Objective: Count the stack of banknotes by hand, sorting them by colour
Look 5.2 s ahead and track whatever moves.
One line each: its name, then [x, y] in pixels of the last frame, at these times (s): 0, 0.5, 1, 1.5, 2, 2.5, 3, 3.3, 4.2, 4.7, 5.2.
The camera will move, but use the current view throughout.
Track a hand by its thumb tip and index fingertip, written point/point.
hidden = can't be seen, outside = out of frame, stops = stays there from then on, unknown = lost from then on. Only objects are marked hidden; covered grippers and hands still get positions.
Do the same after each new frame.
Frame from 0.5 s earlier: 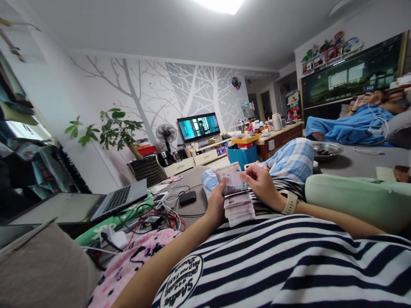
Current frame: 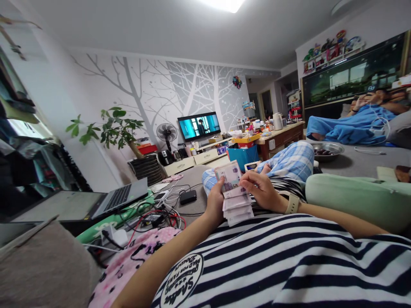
right hand: [243, 182]/[242, 189] [242, 176]/[250, 185] [242, 176]/[250, 185] [243, 175]/[250, 183] [242, 177]/[250, 183] [242, 176]/[249, 182] [245, 179]/[244, 181] [248, 178]/[245, 183] [242, 176]/[249, 184] [244, 180]/[243, 183] [248, 173]/[247, 184]

